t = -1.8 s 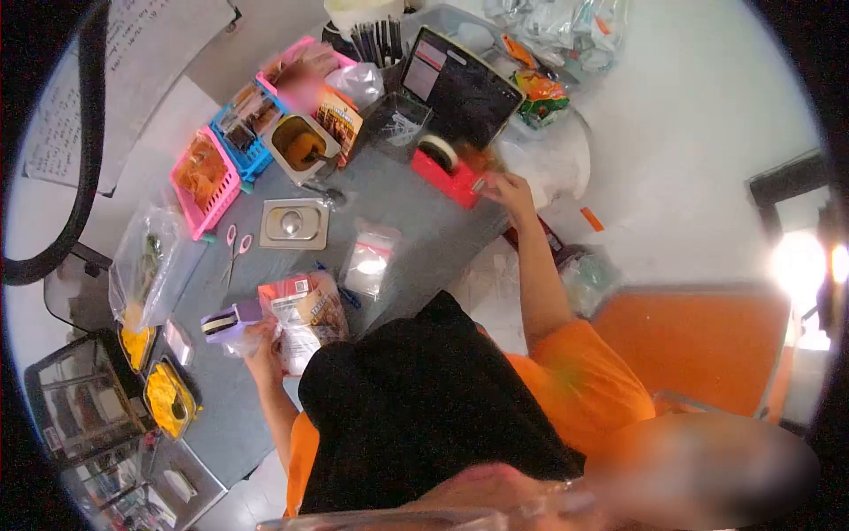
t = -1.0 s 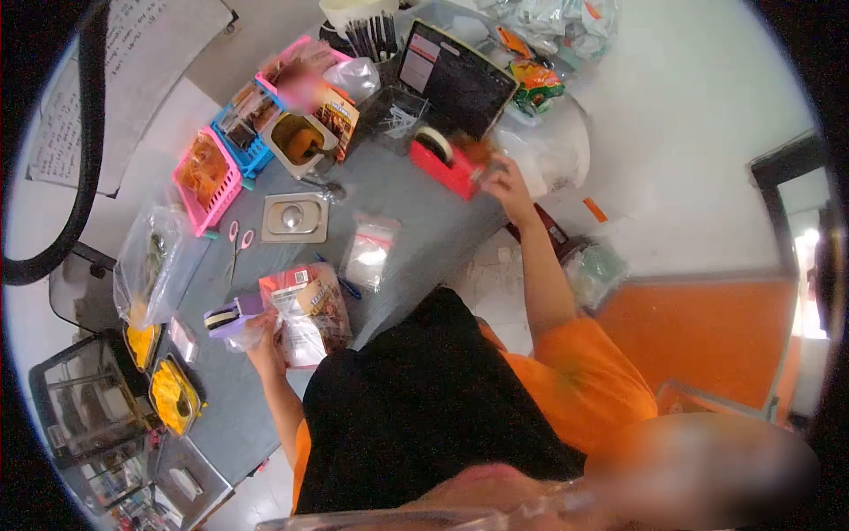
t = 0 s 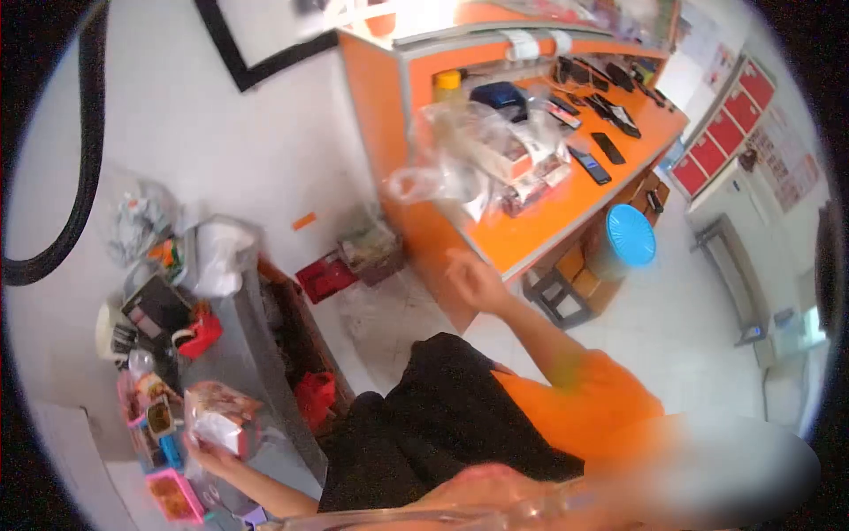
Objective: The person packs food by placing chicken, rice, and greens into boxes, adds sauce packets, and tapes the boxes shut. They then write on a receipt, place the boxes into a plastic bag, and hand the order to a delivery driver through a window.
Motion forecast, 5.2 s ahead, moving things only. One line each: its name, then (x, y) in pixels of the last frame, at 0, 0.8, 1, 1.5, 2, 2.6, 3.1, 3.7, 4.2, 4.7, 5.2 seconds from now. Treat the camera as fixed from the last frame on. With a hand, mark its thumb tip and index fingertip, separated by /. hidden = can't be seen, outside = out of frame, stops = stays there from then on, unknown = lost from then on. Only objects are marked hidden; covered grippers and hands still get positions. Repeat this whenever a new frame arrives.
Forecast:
red printed food box in clear plastic bag: (222, 419) (206, 376) stops
white printed receipt with QR code: (560, 44) (557, 39) (556, 40) (366, 87) (207, 291) (184, 345) (199, 360) (199, 361) (206, 365) stops
left hand: (185, 436)/(182, 428) (300, 282)/(276, 283) (295, 267)/(273, 264) (370, 190)/(367, 171) (218, 296)/(216, 284) (218, 351)/(218, 347) (231, 368)/(230, 370) (239, 375)/(236, 377) (289, 385)/(289, 382) (332, 325)/(331, 322) (440, 227)/(436, 226)
right hand: (461, 269)/(458, 244) (560, 42)/(588, 37) (560, 39)/(589, 35) (400, 136)/(409, 70) (216, 246)/(212, 198) (159, 347)/(147, 335) (180, 370)/(174, 375) (235, 365)/(247, 368) (281, 372)/(298, 367) (400, 313)/(399, 313) (552, 207)/(541, 203)

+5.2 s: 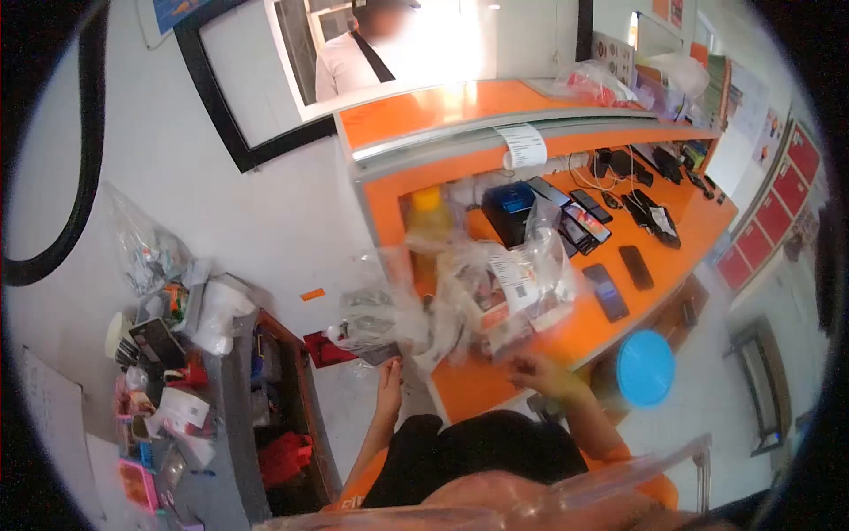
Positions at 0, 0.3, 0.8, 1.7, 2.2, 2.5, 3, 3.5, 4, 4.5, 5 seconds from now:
left hand: (396, 364)/(398, 358) (415, 365)/(415, 359) (426, 374)/(425, 364) unknown
right hand: (509, 382)/(500, 372) (566, 346)/(560, 338) (564, 337)/(565, 331) (565, 332)/(567, 329) (574, 322)/(574, 322) (582, 315)/(582, 314) (580, 313)/(579, 312) (578, 315)/(578, 315) (582, 311)/(583, 309) (591, 292)/(595, 281) (592, 328)/(595, 322)

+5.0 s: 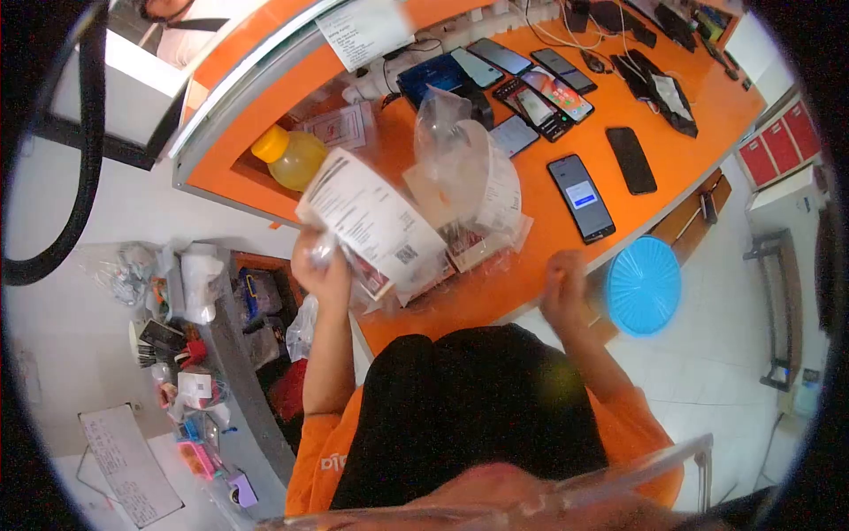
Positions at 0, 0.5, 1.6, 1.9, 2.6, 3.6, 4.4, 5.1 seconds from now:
bagged orange food box with receipt attached: (367, 228) (271, 327) (332, 273) (333, 273) (331, 273) stops
curled white order receipt: (365, 29) (365, 29) (365, 29) (365, 29) (365, 29) (365, 29) (370, 31) (354, 67)
left hand: (337, 234)/(332, 236) (217, 351)/(212, 343) (307, 280)/(298, 281) stops
right hand: (540, 272)/(545, 264) (435, 298)/(437, 291) (565, 199)/(561, 196) (521, 199)/(508, 198) (522, 202)/(516, 202) (518, 210)/(515, 206) (378, 21)/outside (353, 75)/outside

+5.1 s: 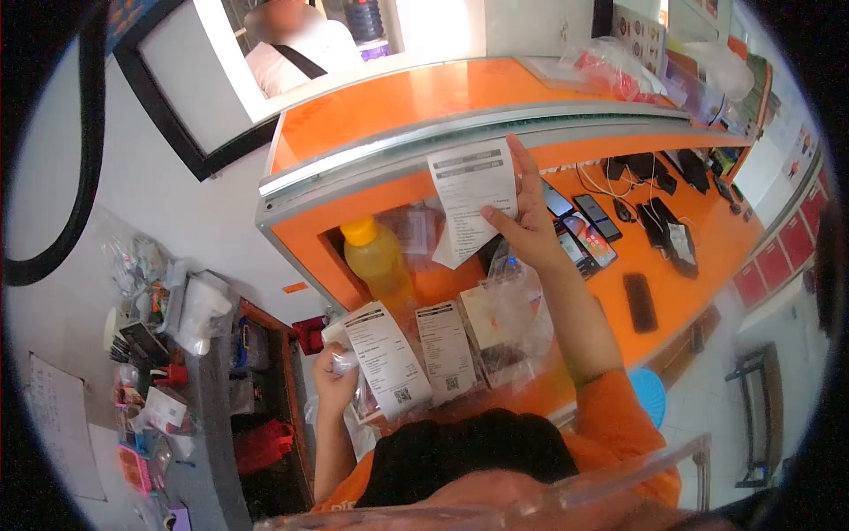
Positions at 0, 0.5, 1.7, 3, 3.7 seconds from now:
bagged orange food box with receipt attached: (377, 361) (372, 368) (370, 361) (359, 513) hidden
curled white order receipt: (474, 196) (336, 77) (348, 69) hidden hidden
left hand: (355, 362)/(346, 362) (355, 363)/(348, 362) (358, 363)/(349, 357) outside outside
right hand: (484, 210)/(501, 140) (329, 87)/(322, 46) (357, 95)/(331, 76) (165, 383)/(147, 388) outside

